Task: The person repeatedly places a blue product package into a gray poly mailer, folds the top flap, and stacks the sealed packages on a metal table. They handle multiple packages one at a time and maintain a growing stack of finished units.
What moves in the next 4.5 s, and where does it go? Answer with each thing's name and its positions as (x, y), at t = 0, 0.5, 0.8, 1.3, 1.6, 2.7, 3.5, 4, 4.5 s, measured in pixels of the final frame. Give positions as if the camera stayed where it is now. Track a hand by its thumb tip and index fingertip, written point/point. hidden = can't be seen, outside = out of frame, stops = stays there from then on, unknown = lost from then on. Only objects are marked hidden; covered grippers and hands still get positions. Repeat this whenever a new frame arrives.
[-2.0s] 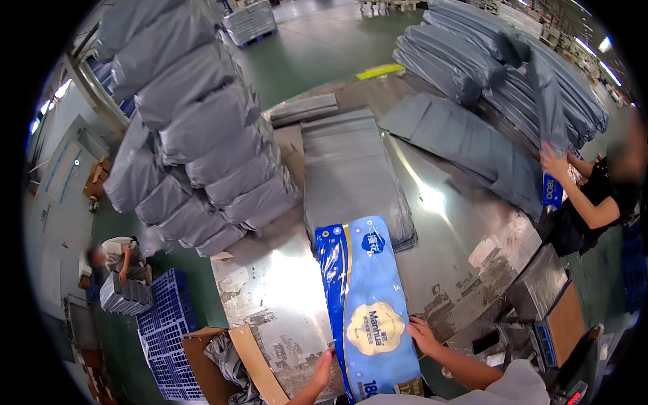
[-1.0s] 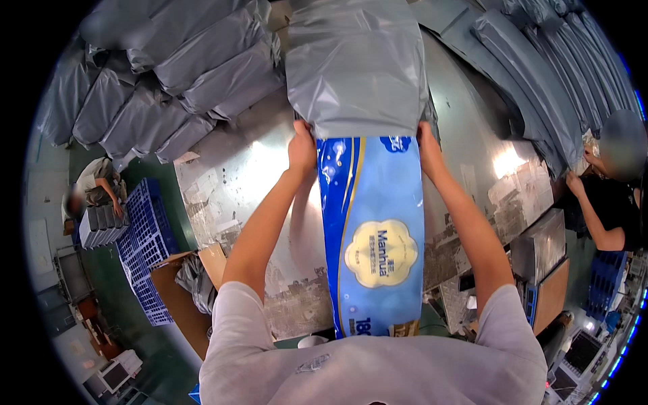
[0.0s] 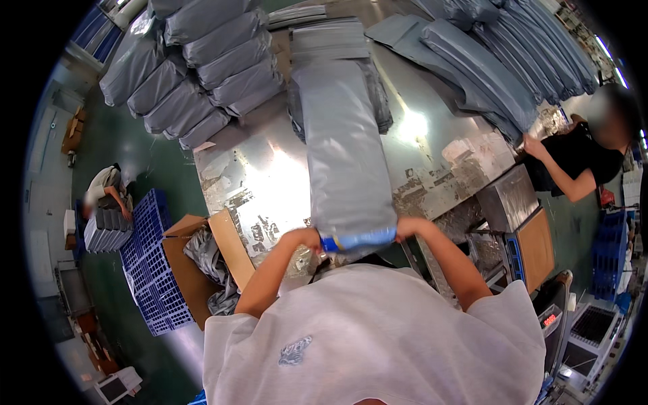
gray poly mailer: (344, 152) (345, 148) (345, 142) (341, 146) (345, 144) (339, 120) (279, 183) (229, 211) (227, 202)
left hand: (321, 249)/(319, 250) (354, 247)/(351, 245) (389, 239)/(387, 233) (227, 301)/(225, 300) (249, 258)/(247, 252) (312, 179)/(315, 179) (263, 251)/(269, 247) (221, 260)/(216, 253) (308, 217)/(311, 215)
right hand: (395, 240)/(396, 239) (388, 240)/(392, 243) (390, 238)/(387, 240) (395, 241)/(392, 244) (413, 228)/(404, 212) (382, 173)/(378, 174) (326, 237)/(326, 222) (275, 230)/(279, 212) (392, 206)/(384, 210)

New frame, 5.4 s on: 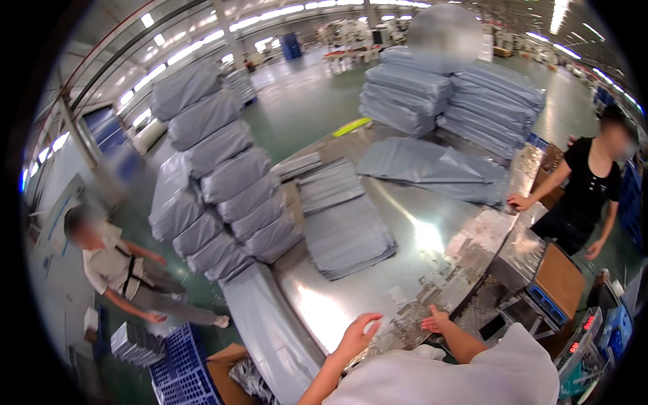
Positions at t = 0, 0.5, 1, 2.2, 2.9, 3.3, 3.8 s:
left hand: (379, 327)/(380, 322) outside outside (332, 383)/(307, 358) (311, 398)/(302, 380) stops

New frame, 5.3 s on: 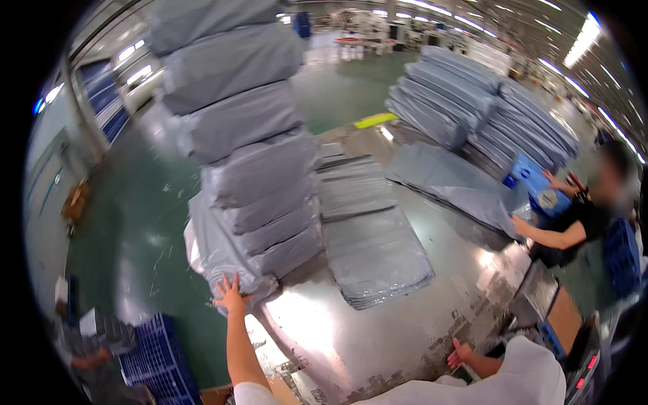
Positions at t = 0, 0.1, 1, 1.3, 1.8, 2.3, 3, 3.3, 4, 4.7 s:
gray poly mailer: (223, 253) (231, 243) (256, 283) stops
blue tissue package: hidden hidden hidden hidden hidden hidden hidden hidden (608, 351) (593, 322)
left hand: (257, 298)/(244, 271) (256, 294)/(243, 267) (344, 366)/(328, 359) (342, 364)/(329, 357) (366, 355)/(358, 344) (359, 354)/(350, 343) (334, 363)/(321, 353) (342, 366)/(329, 355) stops
right hand: (455, 341)/(449, 363) (456, 345)/(448, 367) (444, 337)/(431, 358) (443, 345)/(432, 358) (447, 378)/(446, 383) (471, 383)/(467, 388) (438, 384)/(439, 385) (446, 400)/(446, 399) (552, 336)/(556, 345) (541, 289)/(537, 294)

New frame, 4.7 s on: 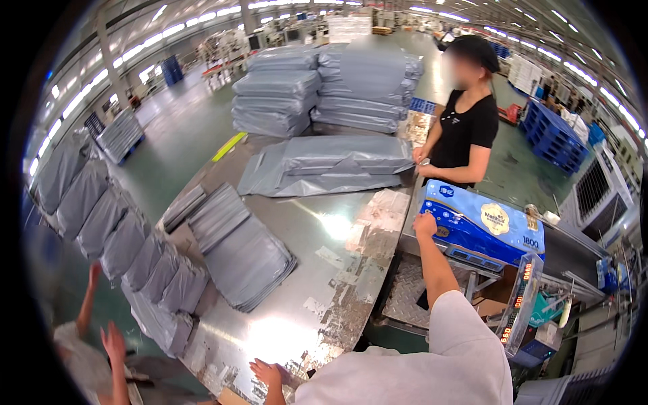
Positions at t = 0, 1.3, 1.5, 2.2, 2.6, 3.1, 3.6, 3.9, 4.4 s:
blue tissue package: (482, 223) (310, 279) (312, 284) (304, 335) (304, 335) (304, 335) (304, 335) (304, 335) hidden
gray poly mailer: (246, 258) (246, 258) (246, 258) (246, 258) (234, 252) (234, 256) (239, 259) (286, 318) (261, 288)
left hand: (270, 367)/(255, 360) (293, 364)/(281, 360) (305, 344)/(300, 339) (264, 352)/(263, 350) (232, 293)/(229, 288) (235, 305)/(232, 304) (257, 327)/(257, 328) (322, 396)/(321, 396) (291, 363)/(295, 373)
right hand: (420, 214)/(420, 220) (337, 253)/(349, 245) (335, 274)/(348, 269) (315, 294)/(318, 295) (267, 261)/(267, 258) (278, 265)/(277, 265) (302, 286)/(305, 286) (371, 350)/(373, 347) (342, 323)/(347, 319)

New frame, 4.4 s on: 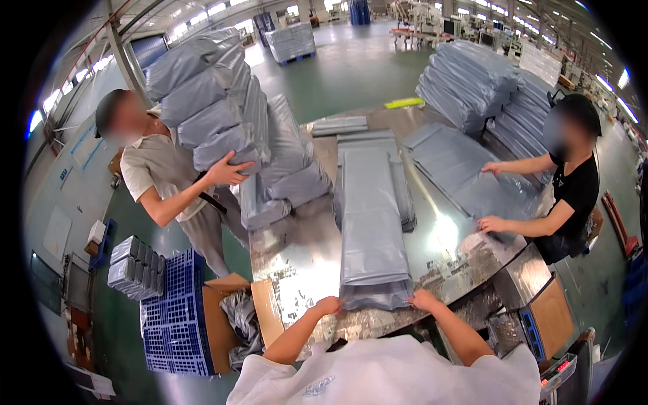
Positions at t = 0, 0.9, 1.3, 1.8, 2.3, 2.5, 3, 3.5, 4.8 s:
gray poly mailer: (260, 206) (260, 206) (260, 206) (260, 206) (260, 206) (260, 206) (260, 206) (260, 206) (282, 260)
gray poly mailer: (372, 228) (372, 229) (368, 231) (370, 227) (371, 215) (369, 216) (346, 172) (278, 126) (277, 122)
left hand: (343, 301)/(337, 311) (401, 309)/(399, 306) (246, 361)/(240, 356) (339, 296)/(353, 289) (341, 271)/(343, 276) (344, 258)/(345, 259) (319, 230)/(311, 218) (252, 141)/(257, 146) (281, 303)/(279, 300)
right hand: (409, 302)/(414, 303) (408, 309)/(406, 311) (413, 312)/(411, 314) (412, 294)/(397, 290) (407, 263)/(406, 270) (403, 253)/(398, 255) (388, 228)/(383, 219) (304, 121)/(302, 128) (321, 269)/(320, 267)

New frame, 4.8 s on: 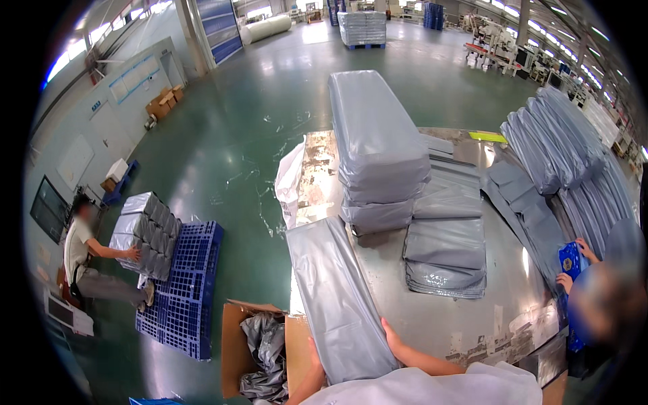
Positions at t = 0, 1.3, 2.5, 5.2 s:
gray poly mailer: (337, 299) (384, 102) (339, 101) (339, 101)
left hand: (319, 340)/(316, 333) (358, 118)/(360, 122) (435, 295)/(433, 279) (412, 301)/(424, 278)
right hand: (379, 321)/(376, 315) (436, 103)/(419, 112) (445, 201)/(445, 196) (480, 335)/(482, 334)

